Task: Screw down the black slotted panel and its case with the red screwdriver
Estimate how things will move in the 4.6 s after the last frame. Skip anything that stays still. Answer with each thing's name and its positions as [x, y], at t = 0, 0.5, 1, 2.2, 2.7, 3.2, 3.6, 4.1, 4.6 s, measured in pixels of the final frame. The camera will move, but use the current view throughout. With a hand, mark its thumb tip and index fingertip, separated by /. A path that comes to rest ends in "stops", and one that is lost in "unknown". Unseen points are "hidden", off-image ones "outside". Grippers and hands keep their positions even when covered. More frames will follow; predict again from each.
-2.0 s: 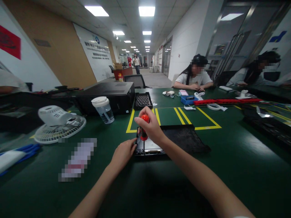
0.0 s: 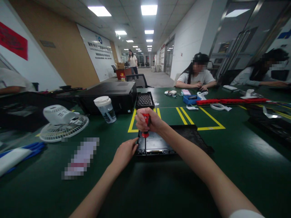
red and black screwdriver: [145, 131] [147, 132] [144, 134] [142, 124] [141, 124] [144, 123] [143, 136] [144, 134] [142, 133]
left hand: [137, 145]/[139, 138] [137, 145]/[139, 138] [137, 145]/[140, 141] [137, 145]/[139, 142] [137, 145]/[136, 148] [137, 145]/[139, 142] [137, 145]/[139, 141] stops
right hand: [141, 112]/[146, 120] [142, 113]/[145, 122] [136, 115]/[137, 125] [134, 115]/[132, 125] [133, 112]/[133, 125] [137, 111]/[134, 123] [142, 115]/[134, 123] [145, 114]/[138, 121] [135, 108]/[135, 118]

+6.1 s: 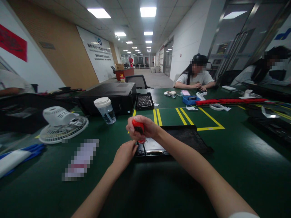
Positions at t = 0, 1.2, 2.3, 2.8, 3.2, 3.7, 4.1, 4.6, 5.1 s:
red and black screwdriver: [140, 135] [140, 136] [141, 125] [141, 125] [142, 128] [143, 133] [142, 133] [139, 133] [138, 134]
right hand: [136, 119]/[134, 130] [133, 117]/[130, 126] [133, 115]/[130, 123] [134, 115]/[131, 121] unknown

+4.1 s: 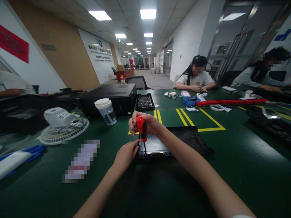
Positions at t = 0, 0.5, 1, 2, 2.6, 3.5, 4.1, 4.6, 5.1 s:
red and black screwdriver: [143, 135] [140, 134] [139, 135] [140, 136] [141, 138] [145, 134] [208, 150] [237, 185] [209, 167]
shallow black case: [174, 142] [174, 142] [174, 142] [174, 142] [174, 142] [174, 142] [169, 144] [192, 149] [194, 140]
left hand: [137, 147]/[140, 144] [137, 147]/[138, 147] [137, 147]/[137, 149] [137, 147]/[138, 148] [138, 147]/[137, 148] [138, 148]/[140, 144] [138, 147]/[139, 141] [138, 146]/[140, 141] [142, 155]/[142, 147]
right hand: [143, 116]/[137, 121] [139, 121]/[135, 129] [137, 122]/[133, 131] [137, 119]/[132, 127] [136, 123]/[131, 130] [132, 135]/[135, 127] [204, 155]/[204, 153] [228, 181]/[220, 177] [198, 164]/[195, 163]

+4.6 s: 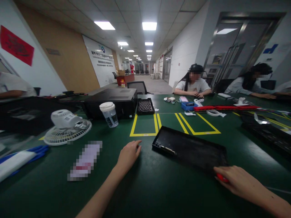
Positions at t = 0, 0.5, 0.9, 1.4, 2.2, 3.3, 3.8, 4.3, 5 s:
red and black screwdriver: [230, 181] [205, 165] [175, 128] [161, 113] [179, 123] hidden hidden [243, 160] [211, 170]
shallow black case: [189, 149] [191, 140] [176, 120] [166, 110] [165, 110] [161, 105] stops
black slotted panel with cable: [268, 132] [268, 132] [268, 132] [268, 132] [268, 132] [268, 132] [248, 140] [238, 143] [183, 144]
left hand: [141, 146]/[142, 142] [143, 154]/[144, 148] [143, 157]/[144, 152] [143, 159]/[144, 152] [144, 159]/[145, 151] [150, 163]/[153, 157] [151, 166]/[154, 159] [151, 165]/[155, 160] [153, 161]/[156, 148]
right hand: [222, 178]/[215, 175] [195, 163]/[193, 163] [173, 130]/[174, 130] [160, 115]/[161, 113] [172, 122]/[172, 120] unknown

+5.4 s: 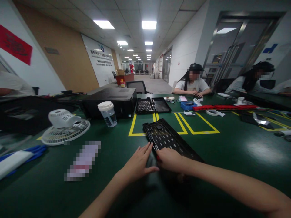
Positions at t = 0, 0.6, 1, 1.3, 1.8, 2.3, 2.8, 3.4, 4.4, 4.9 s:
red and black screwdriver: [179, 160] [145, 149] [183, 142] [184, 154] [176, 145] [181, 143] [184, 136] [183, 130] [188, 128] [192, 132]
black slotted panel with cable: [170, 145] [159, 154] [158, 153] [158, 149] [155, 142] [159, 140] stops
left hand: [158, 170]/[154, 144] [143, 158]/[142, 142] [142, 154]/[144, 142] unknown
right hand: [160, 160]/[159, 157] [142, 158]/[142, 150] [167, 142]/[168, 136] [177, 152]/[176, 148] [171, 145]/[172, 147] [175, 144]/[176, 146] [177, 137]/[177, 138] [186, 108]/[186, 113] [200, 105]/[199, 111] [213, 107]/[210, 116]

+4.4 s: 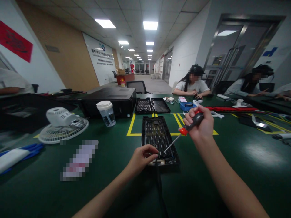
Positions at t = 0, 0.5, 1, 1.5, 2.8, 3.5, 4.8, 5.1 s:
red and black screwdriver: [185, 130] [189, 133] [188, 136] [186, 136] [179, 134] [171, 136] [164, 136] [164, 136]
left hand: [158, 156]/[158, 153] [157, 161]/[155, 158] [157, 160]/[156, 159] [158, 161]/[156, 159] [147, 167]/[143, 141] stops
right hand: [198, 106]/[197, 112] [211, 109]/[207, 118] [211, 112]/[207, 121] [211, 114]/[206, 123] [189, 117]/[186, 122] [172, 123]/[171, 128] [169, 123]/[162, 124] [168, 122]/[162, 123]

